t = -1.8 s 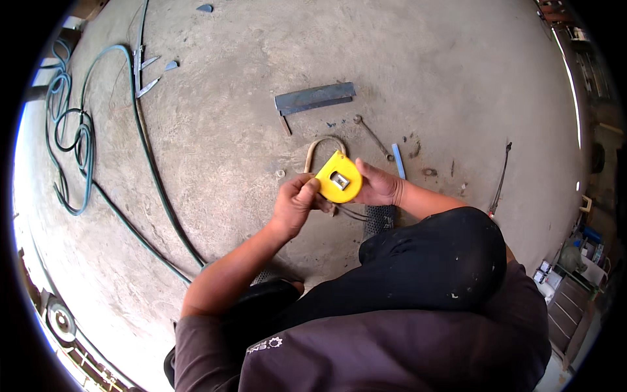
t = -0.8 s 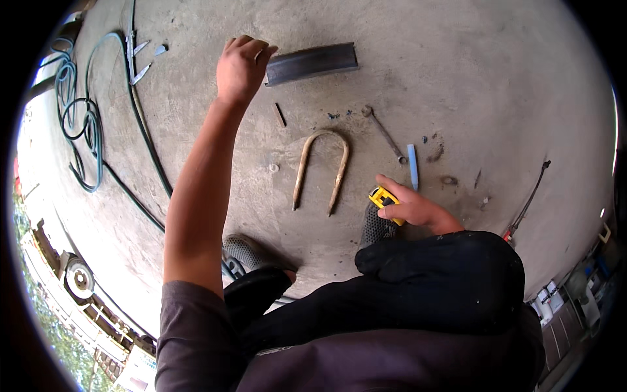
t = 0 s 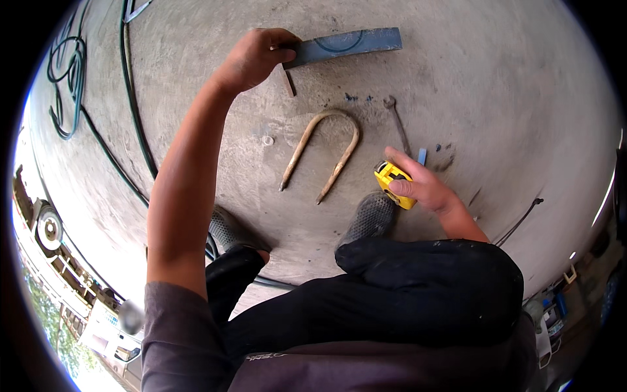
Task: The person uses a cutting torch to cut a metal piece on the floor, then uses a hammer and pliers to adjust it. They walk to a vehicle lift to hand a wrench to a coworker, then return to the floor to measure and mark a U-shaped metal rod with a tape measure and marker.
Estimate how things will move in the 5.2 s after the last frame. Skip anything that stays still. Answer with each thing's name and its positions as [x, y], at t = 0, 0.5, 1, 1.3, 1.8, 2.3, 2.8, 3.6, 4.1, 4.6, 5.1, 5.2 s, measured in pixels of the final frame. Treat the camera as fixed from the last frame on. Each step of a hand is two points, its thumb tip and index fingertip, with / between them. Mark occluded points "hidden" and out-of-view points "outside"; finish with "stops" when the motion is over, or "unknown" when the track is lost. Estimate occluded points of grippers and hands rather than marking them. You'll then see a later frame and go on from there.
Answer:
yellow tape measure: [395, 184] [387, 166] [442, 100] [469, 52] [445, 39] [440, 39] [442, 42] [439, 41] [434, 71] [413, 174] [424, 199] [424, 197]
dark steel angle iron piece: [341, 45] [340, 48] [340, 48] [340, 48] [340, 48] [340, 48] [340, 48] [340, 48] [340, 48] [355, 84] [361, 58] [356, 62]
left hand: [290, 53]/[297, 42] [380, 172]/[374, 154] [275, 88]/[274, 84] [269, 60]/[268, 61] [283, 55]/[279, 59] [282, 57]/[278, 61] [285, 58]/[278, 64] [281, 60]/[276, 65] [273, 82]/[272, 81] [306, 79]/[298, 70] [305, 42]/[301, 42] [300, 52]/[298, 50]
right hand: [391, 184]/[388, 153] [379, 184]/[390, 121] [445, 112]/[429, 78] [472, 63]/[451, 40] [449, 50]/[427, 34] [447, 48]/[424, 33] [446, 51]/[424, 34] [445, 54]/[424, 41] [436, 82]/[420, 61] [414, 187]/[404, 171] [418, 210]/[408, 188] [418, 209]/[409, 187]

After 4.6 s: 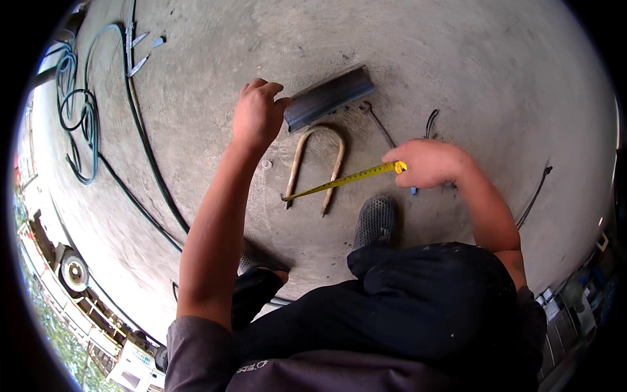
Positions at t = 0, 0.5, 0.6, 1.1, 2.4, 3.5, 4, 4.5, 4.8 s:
yellow tape measure: [401, 168] [421, 192] [421, 190] [411, 186] [414, 192] [390, 125] [425, 85] [419, 88] [407, 87]
dark steel angle iron piece: [327, 98] [325, 73] [322, 78] [319, 90] [323, 103] [323, 94] stops
left hand: [287, 104]/[279, 98] [277, 73]/[274, 73] [275, 82]/[273, 80] [279, 100]/[277, 79] [284, 116]/[286, 82] [320, 131]/[313, 128] [265, 94]/[266, 99] [274, 95]/[275, 102] [275, 93]/[275, 103]
right hand: [403, 179]/[393, 168] [417, 203]/[405, 185] [417, 202]/[405, 184] [409, 200]/[397, 182] [411, 204]/[400, 184] [389, 137]/[376, 120] [424, 93]/[411, 74] [420, 98]/[406, 79] [406, 100]/[398, 69]

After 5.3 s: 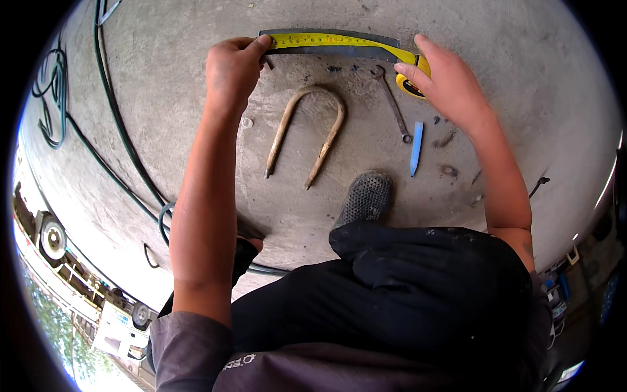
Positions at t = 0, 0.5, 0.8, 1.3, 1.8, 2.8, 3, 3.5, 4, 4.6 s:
yellow tape measure: [413, 78] [421, 85] [429, 70] [430, 65] [431, 55] [378, 8] [374, 5] [421, 26] [430, 50] [425, 45]
right hand: [402, 72]/[419, 41] [423, 60]/[405, 51] [419, 41]/[407, 56] [435, 32]/[420, 42] [443, 40]/[423, 51] outside [370, 23]/outside [425, 42]/[423, 23] [430, 68]/[421, 27] [420, 65]/[409, 17]

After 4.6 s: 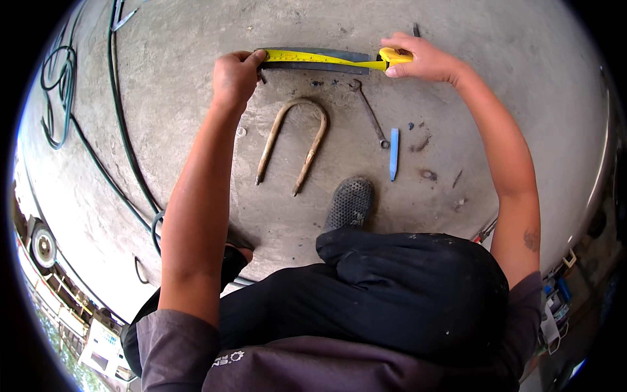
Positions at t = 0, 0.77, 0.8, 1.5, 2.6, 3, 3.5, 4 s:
yellow tape measure: [395, 59] [390, 51] [388, 53] [390, 52] [397, 57] [400, 72] [399, 63] [401, 69]
right hand: [391, 76]/[382, 37] [387, 66]/[375, 51] [387, 67]/[377, 50] [385, 67]/[381, 64] [387, 43]/[391, 45] [401, 87]/[406, 51] [394, 80]/[396, 50] [383, 69]/[387, 63]

